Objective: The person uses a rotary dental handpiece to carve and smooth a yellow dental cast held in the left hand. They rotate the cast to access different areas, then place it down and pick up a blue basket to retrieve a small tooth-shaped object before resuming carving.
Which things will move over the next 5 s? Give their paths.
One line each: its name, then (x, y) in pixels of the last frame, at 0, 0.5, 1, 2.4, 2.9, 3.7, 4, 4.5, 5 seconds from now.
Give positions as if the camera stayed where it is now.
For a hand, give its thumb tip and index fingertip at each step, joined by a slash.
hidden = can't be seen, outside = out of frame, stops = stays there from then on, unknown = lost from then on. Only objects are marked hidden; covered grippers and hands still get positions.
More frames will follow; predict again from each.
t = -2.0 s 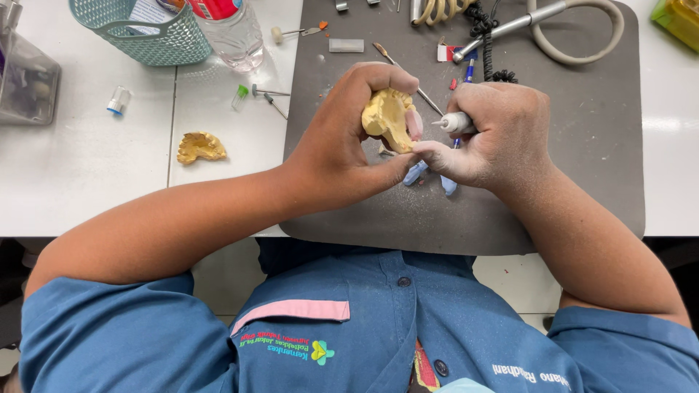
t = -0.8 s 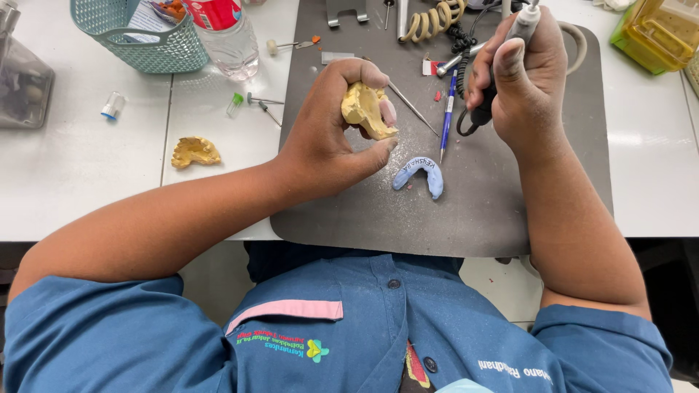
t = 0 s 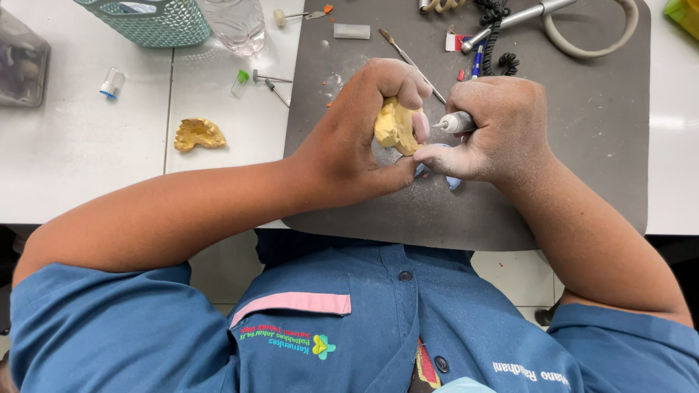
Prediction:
yellow dental cast with pink insert: (398, 126) (396, 140) (397, 144) (394, 146) (395, 153) (395, 150) (397, 153) stops
rotary dental handpiece: (459, 122) (454, 132) (452, 132) (455, 133) (452, 136) (451, 136) (452, 134) stops
left hand: (417, 163)/(411, 108) (414, 163)/(402, 126) (418, 166)/(406, 130) (416, 168)/(399, 132) (416, 173)/(403, 140) (418, 173)/(403, 140) (417, 175)/(404, 144) stops
right hand: (409, 157)/(462, 128) (408, 168)/(462, 133) (408, 176)/(464, 134) (412, 175)/(467, 136) (412, 179)/(469, 137) (411, 177)/(468, 137) (409, 179)/(467, 136) (408, 168)/(465, 130) (406, 166)/(467, 131)

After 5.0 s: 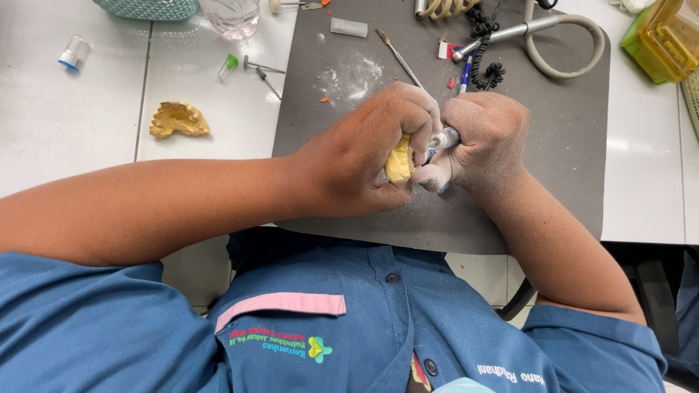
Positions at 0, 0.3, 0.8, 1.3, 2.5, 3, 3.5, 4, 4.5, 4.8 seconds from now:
left hand: (415, 181)/(411, 154) (414, 180)/(408, 152) (415, 180)/(409, 155) (414, 171)/(409, 139) (418, 173)/(409, 140) (416, 174)/(409, 146) (418, 174)/(411, 143) (415, 177)/(411, 148) stops
right hand: (398, 169)/(455, 138) (402, 175)/(456, 138) (399, 163)/(453, 134) (406, 173)/(459, 144) (408, 177)/(457, 144) (411, 181)/(458, 147) (410, 175)/(454, 145) (408, 184)/(458, 147) stops

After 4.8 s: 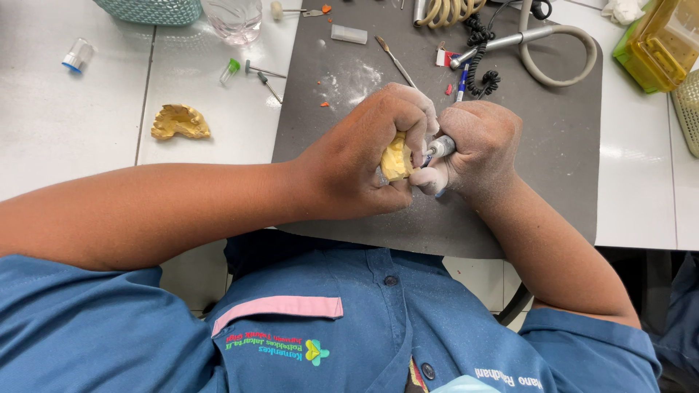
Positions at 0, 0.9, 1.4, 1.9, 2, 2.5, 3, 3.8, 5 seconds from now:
yellow dental cast with pink insert: (395, 158) (392, 97) (390, 100) (383, 90) (385, 96) (394, 117) (390, 125) (389, 158) (368, 93)
rotary dental handpiece: (441, 146) (467, 136) (468, 156) (463, 164) (462, 163) (460, 172) (465, 161) (446, 172) (456, 150)
left hand: (411, 180)/(406, 152) (415, 148)/(405, 71) (404, 149)/(410, 70) (402, 138)/(404, 61) (405, 143)/(409, 68) (403, 161)/(416, 99) (395, 146)/(413, 104) (393, 160)/(400, 140) (353, 90)/(397, 68)
right hand: (403, 185)/(453, 148) (418, 142)/(457, 140) (424, 144)/(443, 120) (416, 157)/(435, 124) (414, 157)/(431, 125) (414, 153)/(438, 134) (417, 136)/(429, 109) (401, 147)/(419, 131) (416, 155)/(442, 139)

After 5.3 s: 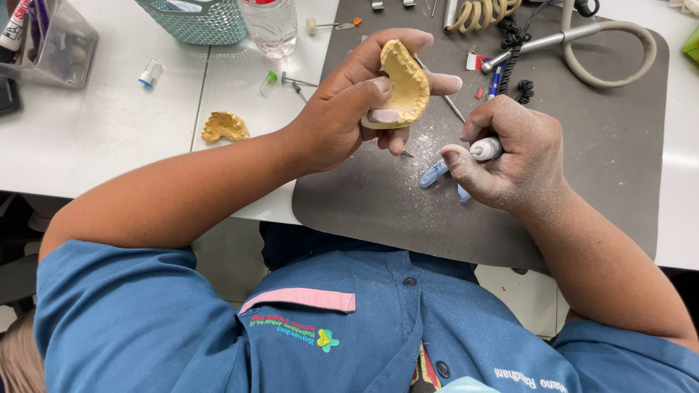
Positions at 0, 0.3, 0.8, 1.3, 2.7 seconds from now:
yellow dental cast with pink insert: (402, 87) (404, 83) (416, 81) (419, 114) (427, 139)
rotary dental handpiece: (487, 148) (487, 148) (490, 143) (474, 141) hidden
left hand: (385, 87)/(421, 44) (388, 90)/(413, 21) (418, 141)/(418, 38) (420, 159)/(425, 86) (417, 184)/(444, 116)
right hand: (444, 151)/(473, 140) (445, 149)/(473, 141) (449, 144)/(475, 137) (427, 161)/(480, 146) (417, 164)/(472, 144)

